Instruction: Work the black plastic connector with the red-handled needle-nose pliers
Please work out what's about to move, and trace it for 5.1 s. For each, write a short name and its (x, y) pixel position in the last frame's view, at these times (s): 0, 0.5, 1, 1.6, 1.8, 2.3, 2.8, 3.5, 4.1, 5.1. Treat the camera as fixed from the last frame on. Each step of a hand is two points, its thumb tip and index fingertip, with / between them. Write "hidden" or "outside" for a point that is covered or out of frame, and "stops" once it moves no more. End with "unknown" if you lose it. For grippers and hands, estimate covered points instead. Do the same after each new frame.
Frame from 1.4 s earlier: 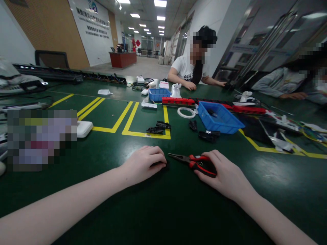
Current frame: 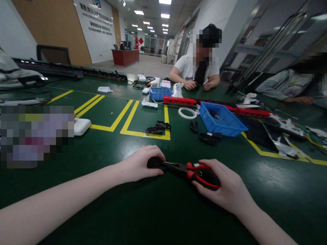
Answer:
left hand: (161, 172)/(165, 163) (161, 170)/(168, 162) stops

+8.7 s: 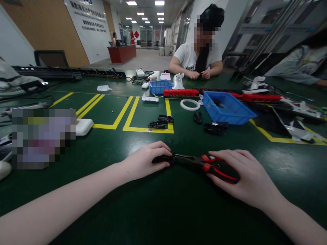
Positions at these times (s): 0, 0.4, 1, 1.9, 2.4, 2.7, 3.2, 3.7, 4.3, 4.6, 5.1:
left hand: (167, 164)/(173, 157) (167, 163)/(175, 158) (167, 164)/(171, 161) (166, 164)/(169, 161) (166, 164)/(169, 162) (166, 165)/(172, 154) (166, 164)/(173, 155) (165, 163)/(175, 156) stops

